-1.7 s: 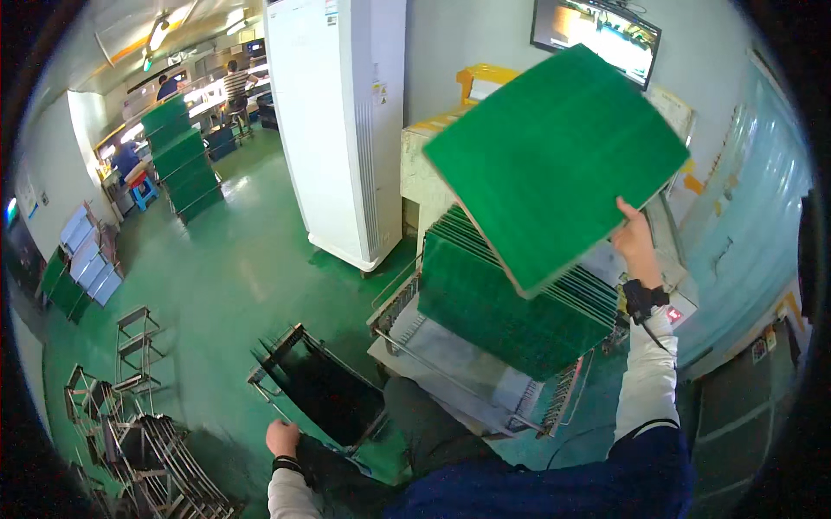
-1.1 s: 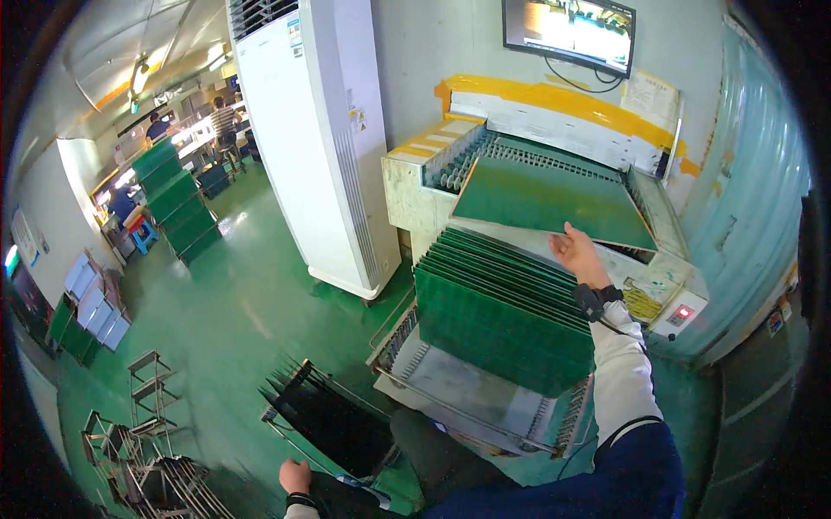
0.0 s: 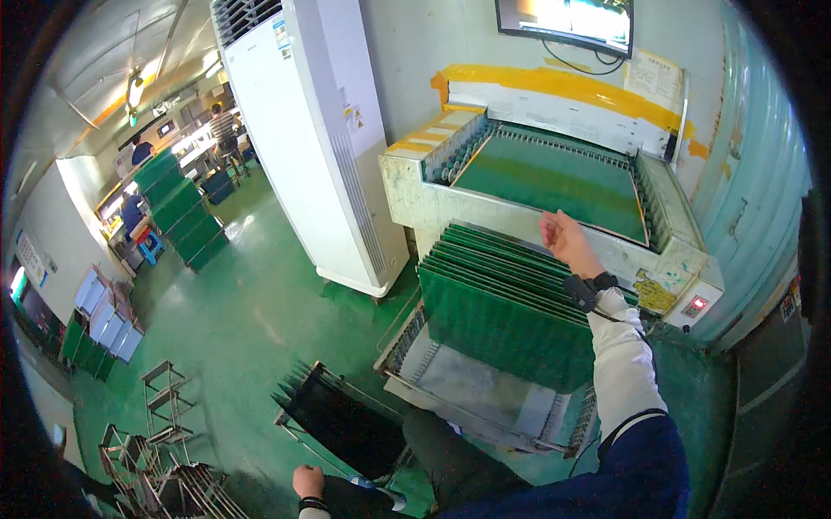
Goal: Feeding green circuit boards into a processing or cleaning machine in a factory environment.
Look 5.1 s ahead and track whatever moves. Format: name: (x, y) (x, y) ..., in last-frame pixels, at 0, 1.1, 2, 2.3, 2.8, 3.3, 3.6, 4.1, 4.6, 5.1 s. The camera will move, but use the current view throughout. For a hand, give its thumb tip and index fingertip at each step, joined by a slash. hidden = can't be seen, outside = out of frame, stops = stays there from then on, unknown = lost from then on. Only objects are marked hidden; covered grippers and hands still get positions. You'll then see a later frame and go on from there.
right hand: (560, 211)/(545, 217) (514, 313)/(517, 303) (516, 321)/(529, 311) stops

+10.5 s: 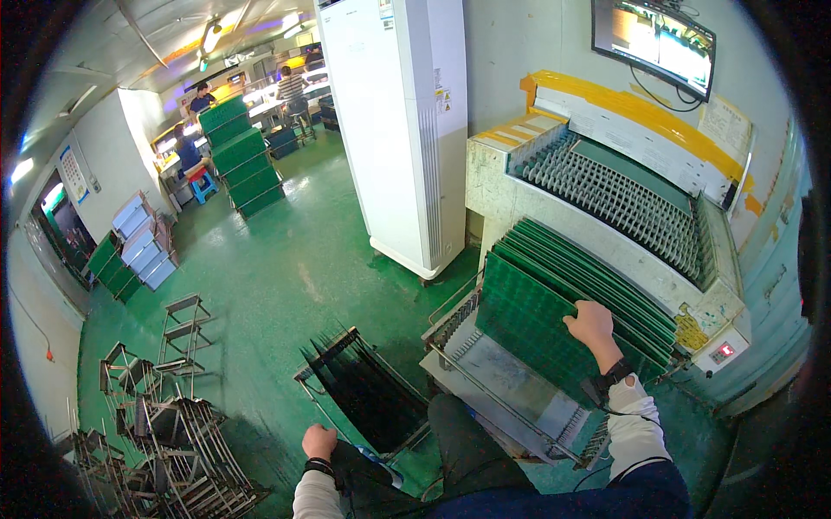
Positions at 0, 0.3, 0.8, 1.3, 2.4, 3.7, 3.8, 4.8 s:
green circuit board: (540, 327) (540, 328) (549, 321) (595, 226) (619, 208) (627, 194) stops
right hand: (567, 320)/(579, 315) (566, 320)/(578, 315) (567, 311)/(577, 302) (676, 221)/(670, 220) (629, 230)/(618, 235) (578, 312)/(581, 303) (577, 313)/(579, 305) (568, 322)/(575, 319)

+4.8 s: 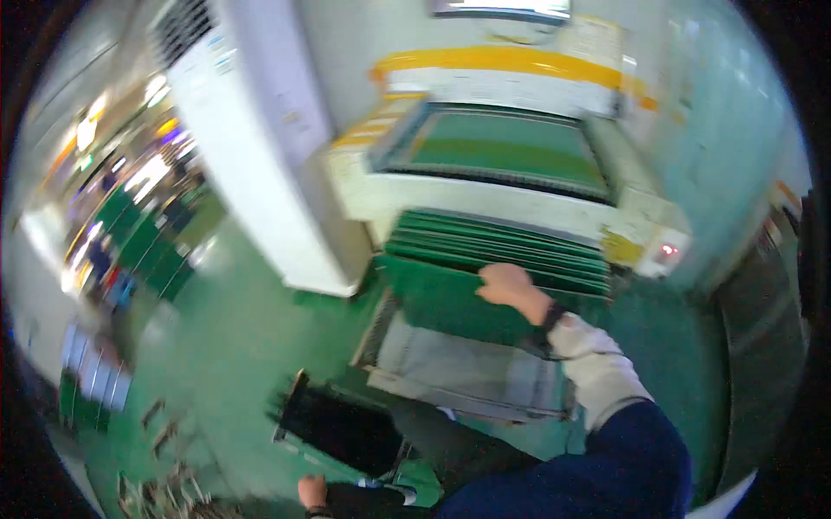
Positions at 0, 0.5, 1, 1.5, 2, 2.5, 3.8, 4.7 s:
right hand: (487, 292)/(493, 285) (480, 289)/(487, 283) (481, 290)/(488, 283) (513, 258)/(518, 258) (656, 284)/(656, 289) (653, 283)/(653, 285) (655, 277)/(654, 280) (655, 276)/(654, 280)

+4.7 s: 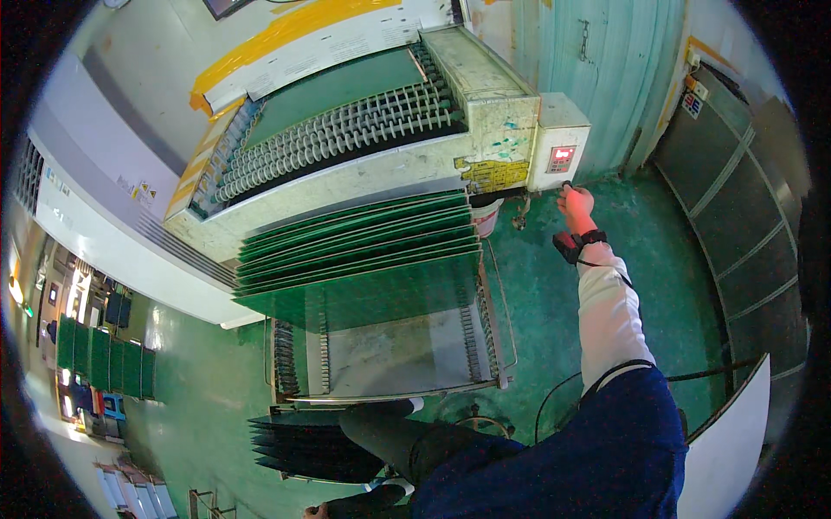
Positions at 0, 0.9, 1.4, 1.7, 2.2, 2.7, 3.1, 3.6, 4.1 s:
right hand: (564, 183)/(566, 187) (564, 183)/(566, 187) (565, 184)/(567, 188) (566, 184)/(568, 189) (566, 182)/(568, 186) (565, 182)/(566, 187) (535, 201)/(536, 206) (389, 255)/(383, 239) (356, 288)/(345, 270)

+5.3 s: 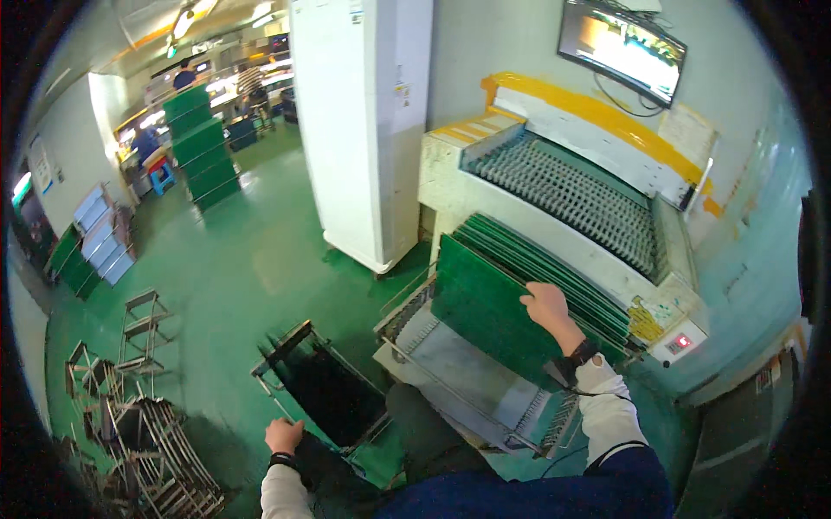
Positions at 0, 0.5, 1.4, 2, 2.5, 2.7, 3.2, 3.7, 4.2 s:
green circuit board: (500, 311) (558, 223) (572, 201) (572, 192) stops
right hand: (523, 297)/(533, 295) (637, 216)/(634, 216) (587, 226)/(580, 233) (553, 226)/(561, 213) (557, 219)/(566, 208) (559, 220)/(568, 212) (526, 294)/(530, 276) unknown

